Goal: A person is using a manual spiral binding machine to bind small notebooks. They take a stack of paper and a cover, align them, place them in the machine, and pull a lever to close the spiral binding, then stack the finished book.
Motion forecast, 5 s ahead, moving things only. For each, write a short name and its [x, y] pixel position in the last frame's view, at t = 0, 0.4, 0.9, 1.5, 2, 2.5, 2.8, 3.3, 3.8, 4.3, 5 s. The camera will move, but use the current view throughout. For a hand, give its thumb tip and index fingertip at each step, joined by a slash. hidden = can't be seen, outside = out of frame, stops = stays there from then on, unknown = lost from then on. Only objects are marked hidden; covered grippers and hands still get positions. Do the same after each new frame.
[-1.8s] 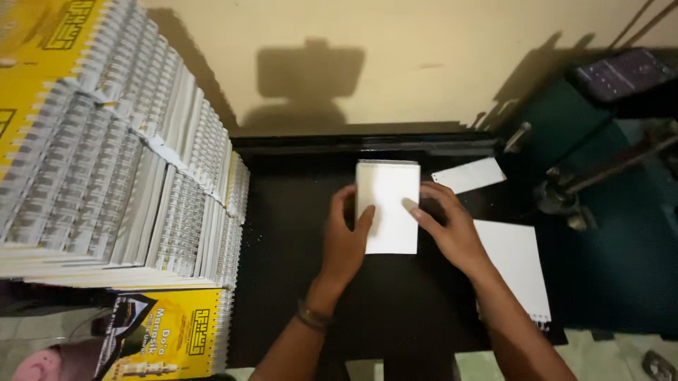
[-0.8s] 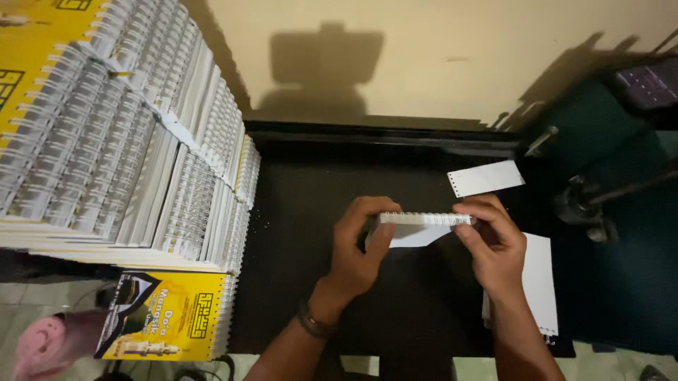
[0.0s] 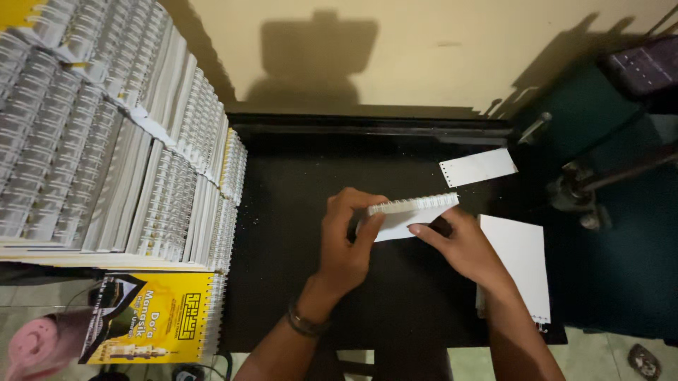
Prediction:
small spiral notebook with yellow cover: [411, 216] [394, 201] [403, 178] [406, 182] [385, 183] [386, 201] [390, 203] [391, 204] [399, 206] [407, 208] [437, 233]
left hand: [378, 214]/[384, 205] [413, 234]/[377, 179] [404, 229]/[407, 209] [400, 226]/[406, 208] [356, 211]/[352, 170] [357, 220]/[352, 172] [385, 217]/[361, 193] [388, 212]/[349, 160] [371, 213]/[365, 192] [376, 214]/[372, 197] [351, 275]/[344, 254]
right hand: [416, 227]/[413, 205] [420, 219]/[413, 204] [401, 238]/[429, 169] [416, 218]/[451, 166] [537, 181]/[497, 175] [444, 216]/[455, 183] [435, 217]/[442, 192] [431, 217]/[437, 197] [441, 213]/[444, 184] [428, 216]/[431, 195] [449, 259]/[458, 219]

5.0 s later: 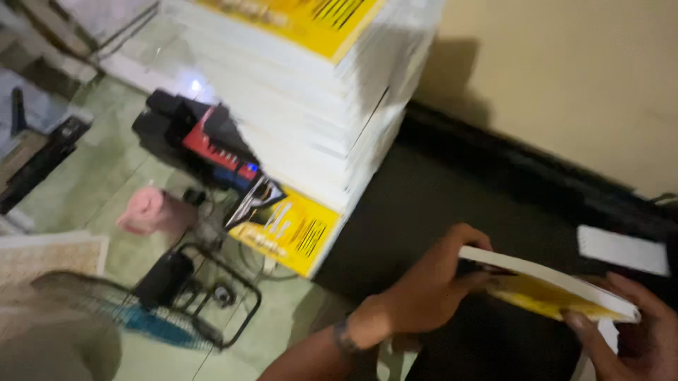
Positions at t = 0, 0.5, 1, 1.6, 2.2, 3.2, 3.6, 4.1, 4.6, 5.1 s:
small spiral notebook with yellow cover: [546, 289] [319, 284] [279, 228] [284, 223] [285, 223] [297, 224] stops
small spiral notebook with yellow cover: [640, 376] [640, 376] [640, 376] [640, 376] [640, 376] [640, 376] [640, 376] [630, 370] outside [493, 343]
left hand: [483, 274]/[484, 253] [278, 276]/[283, 256] [252, 200]/[253, 180] [233, 240]/[227, 208] [234, 246]/[235, 204] [207, 205]/[222, 194] [366, 341]/[380, 335] [418, 380]/outside outside/[573, 348] [481, 351]/[483, 329]
right hand: [564, 316]/[595, 283] [362, 321]/[372, 280] [298, 287]/[319, 235] [307, 282]/[326, 232] [301, 283]/[343, 235] [325, 282]/[357, 246] outside outside outside [523, 379]/[527, 326]

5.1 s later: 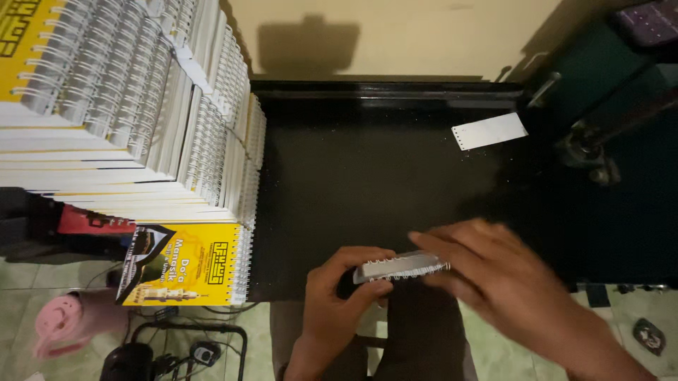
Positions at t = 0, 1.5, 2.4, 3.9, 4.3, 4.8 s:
small spiral notebook with yellow cover: [400, 267] [410, 223] [410, 189] [412, 134] stops
left hand: [389, 281]/[383, 261] [377, 250]/[359, 220] [391, 239]/[370, 192] [398, 173]/[370, 129] stops
right hand: [430, 283]/[413, 239] [433, 180]/[429, 167] [416, 241]/[435, 201] [416, 177]/[432, 143] stops

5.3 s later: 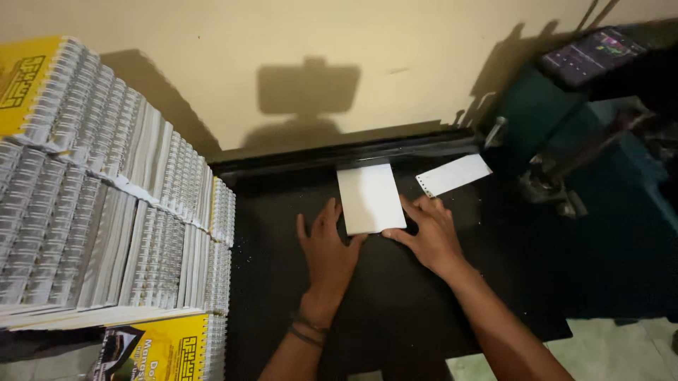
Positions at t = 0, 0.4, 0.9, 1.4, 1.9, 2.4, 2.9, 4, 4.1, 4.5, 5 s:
small spiral notebook with yellow cover: [371, 198] [369, 197] [369, 197] [364, 222] [374, 230] [372, 227] [372, 224] [363, 199] [363, 196] [365, 198] [367, 215]
left hand: [367, 233]/[332, 198] [363, 233]/[331, 199] [363, 233]/[331, 197] [351, 223]/[329, 213] [356, 237]/[351, 224] [345, 235]/[341, 220] [340, 232]/[340, 218] [351, 234]/[328, 201] [352, 235]/[329, 202] [354, 236]/[331, 204] [345, 231]/[319, 209]
right hand: [387, 231]/[397, 195] [386, 231]/[397, 197] [384, 230]/[396, 196] [387, 216]/[391, 201] [402, 227]/[399, 208] [393, 230]/[391, 212] [383, 234]/[384, 213] [384, 230]/[395, 201] [384, 230]/[395, 203] [385, 232]/[395, 203] [392, 220]/[398, 213]

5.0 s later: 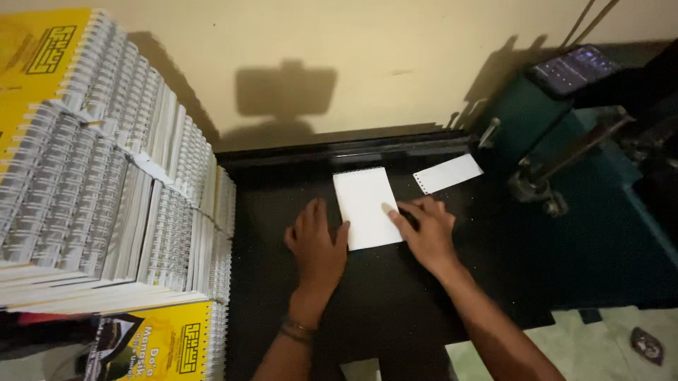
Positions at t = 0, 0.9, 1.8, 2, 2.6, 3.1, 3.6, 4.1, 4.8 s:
small spiral notebook with yellow cover: [369, 208] [375, 233] [374, 211] [371, 210] [349, 199] [366, 219] [378, 222] stops
left hand: [348, 222]/[322, 201] [346, 227]/[350, 211] [374, 231]/[358, 208] [375, 232]/[364, 211] [337, 220]/[328, 198] [347, 228]/[318, 190] [361, 228]/[345, 217] [358, 229]/[344, 217] [325, 247]/[330, 230]
right hand: [392, 214]/[396, 208] [394, 243]/[397, 216] [376, 235]/[403, 183] [375, 235]/[403, 180] [478, 185]/[458, 178] [390, 234]/[391, 212] [391, 230]/[399, 209] [393, 227]/[418, 188] [402, 231]/[401, 213]

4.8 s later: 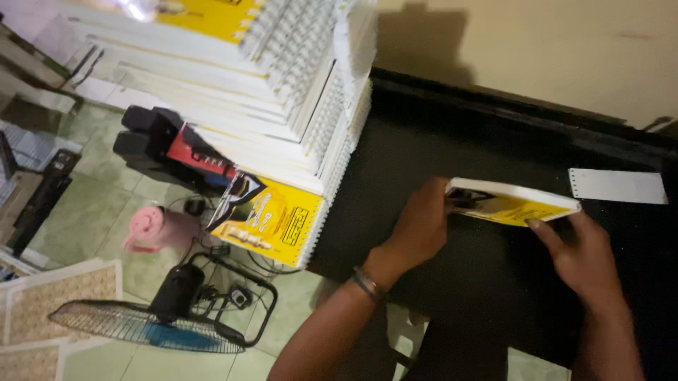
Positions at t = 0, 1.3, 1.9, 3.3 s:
small spiral notebook with yellow cover: [511, 203] [262, 220] [259, 221] [255, 227]
left hand: [447, 204]/[460, 189] [212, 216]/[205, 201] [204, 225]/[203, 209] [179, 229]/[211, 206]
right hand: [535, 226]/[541, 207] [279, 270]/[305, 214] [286, 271]/[311, 215] [279, 237]/[321, 210]

